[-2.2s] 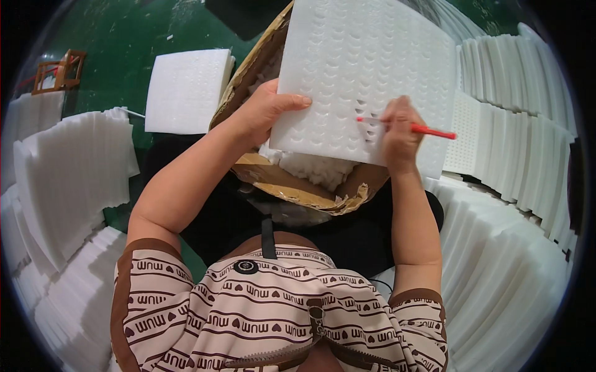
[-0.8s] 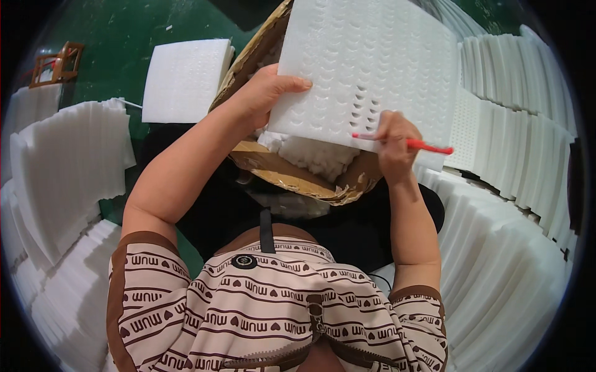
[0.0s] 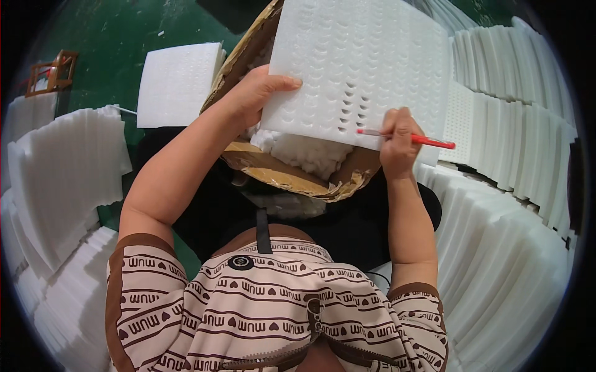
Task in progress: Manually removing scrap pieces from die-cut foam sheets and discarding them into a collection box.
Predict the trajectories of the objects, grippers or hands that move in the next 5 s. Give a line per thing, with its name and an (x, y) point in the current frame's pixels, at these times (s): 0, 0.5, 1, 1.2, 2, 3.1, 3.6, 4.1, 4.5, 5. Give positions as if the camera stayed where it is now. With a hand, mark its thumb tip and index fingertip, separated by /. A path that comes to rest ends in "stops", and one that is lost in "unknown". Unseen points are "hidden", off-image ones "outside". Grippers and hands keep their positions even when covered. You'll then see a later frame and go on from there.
white die-cut foam sheet: (361, 67) (365, 71) (370, 74) (367, 72) (371, 73) (367, 73) (369, 76) (370, 76) (375, 74) (376, 75)
red pen: (408, 138) (421, 129) (357, 124) (400, 114) (403, 103) (397, 134) (347, 146) (376, 136) (387, 142) (369, 134)
left hand: (301, 86)/(301, 77) (305, 95)/(304, 82) (311, 104)/(312, 94) (312, 102)/(312, 90) (315, 108)/(315, 92) (309, 100)/(311, 86) (309, 103)/(311, 90) (310, 100)/(311, 90) (310, 104)/(308, 95) unknown
right hand: (378, 120)/(378, 136) (410, 106)/(399, 129) (344, 99)/(346, 117) (370, 96)/(363, 110) (386, 77)/(376, 97) (365, 122)/(366, 138) (341, 116)/(345, 135) (346, 116)/(352, 138) (368, 114)/(367, 139) (344, 115)/(348, 135)

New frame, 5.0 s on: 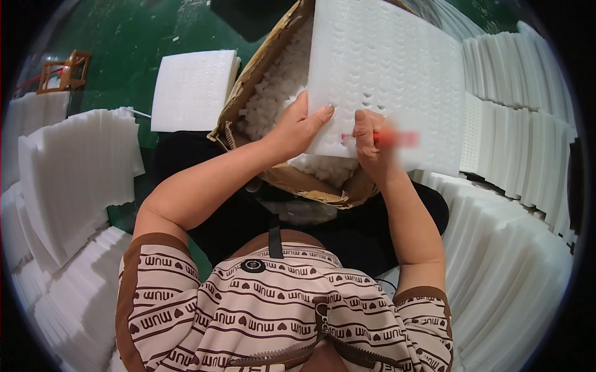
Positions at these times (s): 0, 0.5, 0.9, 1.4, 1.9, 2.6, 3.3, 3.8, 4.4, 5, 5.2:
white die-cut foam sheet: (387, 81) (388, 82) (390, 83) (394, 83) (392, 81) (397, 92) (396, 91) (404, 94) stops
red pen: (382, 138) (399, 133) (406, 131) (384, 126) (401, 117) (394, 115) (406, 116) (390, 119) (384, 122) (396, 123) (395, 117)
right hand: (359, 119)/(362, 139) (370, 119)/(372, 134) (373, 115)/(371, 125) (376, 99)/(372, 118) (384, 96)/(378, 115) (379, 88)/(371, 109) (389, 92)/(380, 111) (365, 93)/(365, 111) (370, 96)/(365, 113) (368, 101)/(365, 122) (374, 104)/(370, 118)

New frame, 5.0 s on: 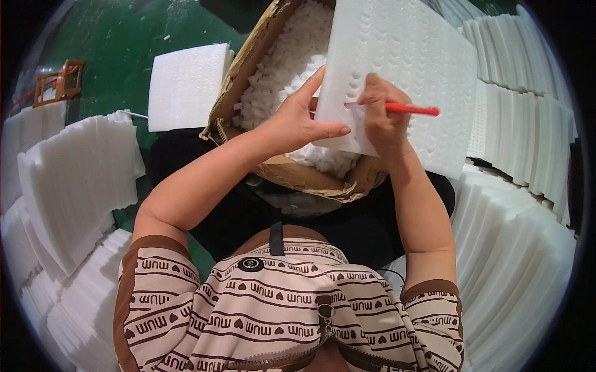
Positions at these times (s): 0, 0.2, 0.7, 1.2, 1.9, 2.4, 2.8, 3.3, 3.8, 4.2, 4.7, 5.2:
white die-cut foam sheet: (400, 80) (400, 80) (404, 64) (406, 68) (409, 52) (392, 59) (359, 73) (389, 51) (414, 28) (406, 39) (398, 48) (394, 34)
red pen: (393, 107) (392, 101) (371, 112) (372, 107) (374, 108) (438, 126) (453, 179) (438, 169) (427, 83) (375, 88) (378, 92) (384, 73)
left hand: (344, 135)/(330, 70) (341, 146)/(327, 84) (340, 131)/(321, 85) (344, 119)/(346, 109) (341, 111)/(347, 96) (310, 136)/(317, 112) (290, 153)/(297, 126) (270, 158)/(275, 116) (342, 83)/(345, 65) (345, 86)/(347, 74) (333, 101)/(339, 92) (331, 84)/(333, 77)
right hand: (361, 84)/(360, 107) (369, 88)/(365, 102) (343, 93)/(350, 109) (353, 89)/(354, 107) (352, 88)/(358, 108) (430, 102)/(419, 123) (458, 150)/(430, 177) (441, 138)/(418, 164) (422, 59)/(416, 79) (368, 58)/(367, 86) (354, 78)/(352, 98) (370, 47)/(364, 77)

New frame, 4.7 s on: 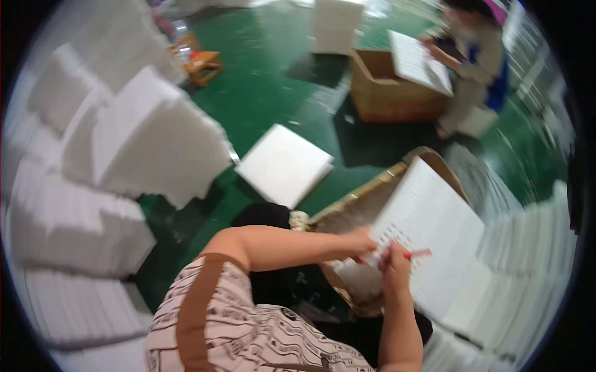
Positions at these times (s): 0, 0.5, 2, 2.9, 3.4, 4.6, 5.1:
white die-cut foam sheet: (426, 234) (429, 224) (427, 230) (426, 191) (427, 211) (434, 198) (399, 217)
red pen: (402, 256) (410, 247) (419, 255) (464, 273) (466, 273) (461, 279) (469, 280)
left hand: (374, 250)/(379, 247) (378, 240)/(381, 236) (378, 230)/(383, 235) (357, 197)/(363, 189) (350, 226)/(359, 213) (326, 155)/(338, 158) (360, 199)/(354, 197)
right hand: (394, 243)/(387, 254) (411, 230)/(399, 245) (400, 236)/(391, 248) (477, 260)/(470, 249) (470, 260)/(468, 249) (461, 266)/(453, 263) (476, 263)/(458, 261)

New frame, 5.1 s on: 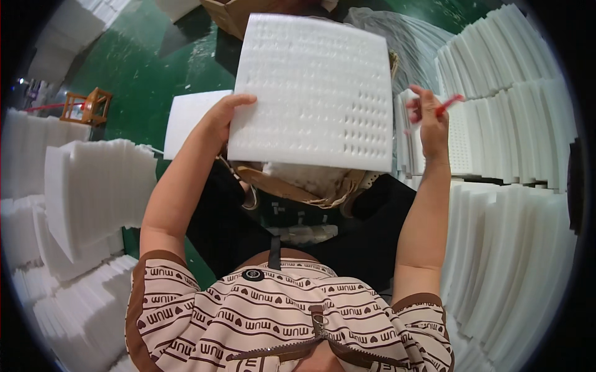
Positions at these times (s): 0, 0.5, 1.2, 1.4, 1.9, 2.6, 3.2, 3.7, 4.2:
red pen: (436, 113) (395, 99) (398, 104) (396, 107) (398, 107) (387, 98) (381, 107) (394, 100) (372, 107)
left hand: (253, 98)/(259, 102) (262, 110)/(266, 103) (261, 114)/(264, 106) (259, 116)/(264, 105) (265, 116)/(267, 106) (273, 104)/(285, 88) (267, 110)/(280, 98) (264, 106)/(265, 99) (268, 108)/(270, 97)
right hand: (431, 90)/(410, 99) (389, 79)/(378, 100) (389, 84)/(380, 104) (386, 86)/(377, 101) (386, 95)/(381, 104) (375, 87)/(368, 101) (369, 93)/(362, 108) (389, 80)/(376, 99) (352, 85)/(357, 110)

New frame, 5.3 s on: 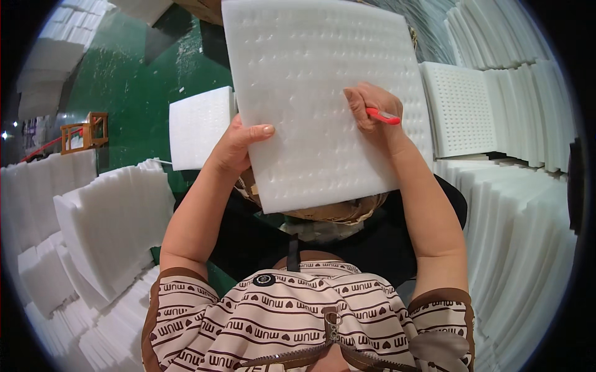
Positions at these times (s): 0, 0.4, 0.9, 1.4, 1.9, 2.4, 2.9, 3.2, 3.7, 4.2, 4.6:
white die-cut foam sheet: (328, 100) (328, 97) (333, 85) (329, 81) (322, 103) (328, 113) (325, 110) (324, 111) (331, 111) (330, 107) (324, 96)
red pen: (376, 113) (396, 93) (379, 101) (381, 97) (379, 101) (397, 104) (387, 109) (372, 119) (368, 131) (356, 122) (366, 97)
left hand: (271, 130)/(274, 105) (269, 122)/(277, 101) (273, 120)/(281, 95) (275, 122)/(286, 99) (270, 130)/(279, 110) (281, 126)/(278, 117) (283, 124)/(281, 113) (285, 128)/(287, 116) (293, 131)/(295, 117) (290, 124)/(290, 107) (290, 112)/(292, 99)
right hand: (361, 83)/(362, 104) (382, 73)/(377, 95) (355, 82)/(356, 99) (357, 80)/(357, 98) (356, 88)/(354, 104) (394, 82)/(382, 108) (370, 89)/(364, 113) (340, 97)/(346, 117) (332, 105)/(334, 111) (318, 96)/(332, 112) (343, 74)/(345, 101)

